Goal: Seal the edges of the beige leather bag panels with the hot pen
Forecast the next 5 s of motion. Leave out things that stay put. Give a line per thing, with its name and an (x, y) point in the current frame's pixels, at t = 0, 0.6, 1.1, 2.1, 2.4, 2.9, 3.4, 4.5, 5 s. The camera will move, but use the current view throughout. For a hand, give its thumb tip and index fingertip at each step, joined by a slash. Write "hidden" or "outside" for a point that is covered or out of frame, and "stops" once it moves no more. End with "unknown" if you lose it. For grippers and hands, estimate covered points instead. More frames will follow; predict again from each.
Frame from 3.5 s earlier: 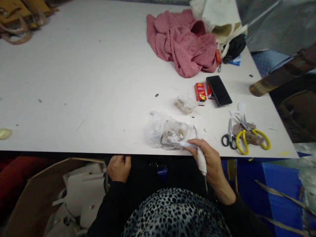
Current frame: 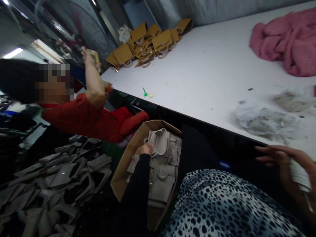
white-wrapped hot pen: hidden (227, 149) (246, 155) (259, 156) (270, 154) outside outside outside outside
beige leather bag panel with clasp: (159, 144) (189, 171) (218, 180) (229, 173) (244, 167) (258, 161) (255, 159) (260, 166) (261, 164)
left hand: (152, 145)/(150, 145) (175, 149)/(170, 157) (214, 157)/(200, 167) (244, 154)/(243, 148) (247, 145)/(243, 145) (257, 140)/(257, 143) (256, 140)/(255, 143) (265, 149)/(268, 152) (261, 147)/(261, 150)

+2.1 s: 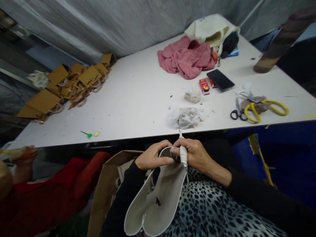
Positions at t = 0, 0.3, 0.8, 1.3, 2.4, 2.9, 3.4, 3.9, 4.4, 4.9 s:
white-wrapped hot pen: (183, 154) (188, 148) (214, 123) (207, 118) (207, 123) (214, 127) (207, 114) (207, 113) (199, 122) (199, 128)
beige leather bag panel with clasp: (157, 194) (170, 179) (181, 166) (182, 165) (185, 170) (186, 166) (180, 162) (177, 166) (178, 167) (180, 169)
left hand: (173, 160)/(174, 153) (177, 148)/(177, 148) (183, 139)/(185, 140) (185, 138)/(186, 139) (191, 142)/(193, 143) (188, 142)/(190, 144) (175, 138)/(177, 140) (179, 141)/(178, 144) (182, 142)/(181, 144) (182, 143)/(182, 144)
right hand: (172, 151)/(173, 151) (176, 144)/(177, 144) (197, 118)/(197, 118) (192, 117)/(191, 118) (193, 127)/(194, 135) (199, 127)/(196, 134) (193, 114)/(192, 117) (190, 114)/(190, 118) (185, 129)/(185, 134) (184, 134)/(184, 138)

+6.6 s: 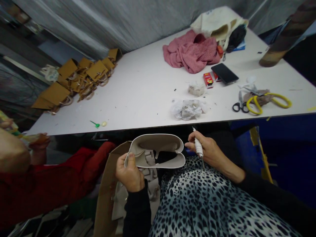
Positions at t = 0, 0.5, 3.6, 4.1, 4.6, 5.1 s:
white-wrapped hot pen: (198, 146) (180, 141) hidden (219, 108) (213, 107) (204, 107)
beige leather bag panel with clasp: (157, 151) (157, 146) (151, 159) (166, 155) (180, 152) (180, 150)
left hand: (132, 152)/(130, 154) (136, 152)/(136, 156) (158, 148)/(160, 137) unknown
right hand: (185, 145)/(189, 143) (174, 143)/(175, 138) unknown

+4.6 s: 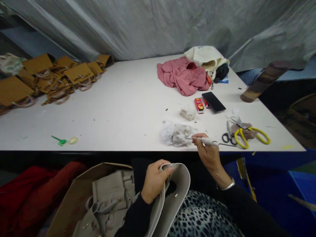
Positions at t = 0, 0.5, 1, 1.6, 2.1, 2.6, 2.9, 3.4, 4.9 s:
white-wrapped hot pen: (208, 142) (199, 139) (202, 145) (201, 150) (209, 148) (201, 136) (199, 138) (193, 145) (207, 167)
left hand: (173, 168)/(172, 169) (175, 162)/(174, 163) (180, 165)/(178, 165) (182, 167)/(181, 169) (176, 162)/(175, 165) (169, 158)/(165, 160) (169, 159)/(165, 161) (169, 161)/(166, 162) (175, 162)/(171, 162)
right hand: (193, 138)/(192, 139) (186, 137)/(185, 137) (190, 145)/(187, 151) (186, 153)/(185, 160) (194, 145)/(190, 148) (187, 135)/(187, 137) (186, 135)/(185, 138) (179, 148)/(176, 155) (191, 155)/(186, 152)

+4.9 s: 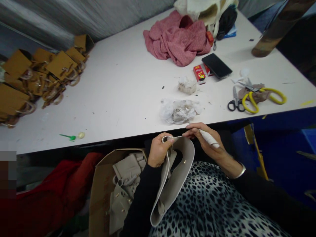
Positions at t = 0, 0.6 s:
white-wrapped hot pen: (209, 138) (202, 148)
right hand: (191, 130)/(186, 127) (185, 142)/(185, 138)

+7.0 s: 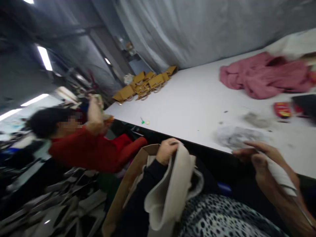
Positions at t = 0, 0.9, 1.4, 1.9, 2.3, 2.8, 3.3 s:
white-wrapped hot pen: hidden (290, 148) (273, 145) (273, 147) (265, 145) (293, 145) (269, 142)
beige leather bag panel with folded side: (173, 188) (223, 184) (223, 182) (224, 183) (224, 183) (201, 166) (212, 176)
left hand: (187, 149)/(184, 149) (230, 159)/(229, 160) (229, 155)/(228, 157) (235, 158)/(233, 159) (236, 160)/(236, 162) (211, 142)/(207, 144) (218, 149)/(214, 152)

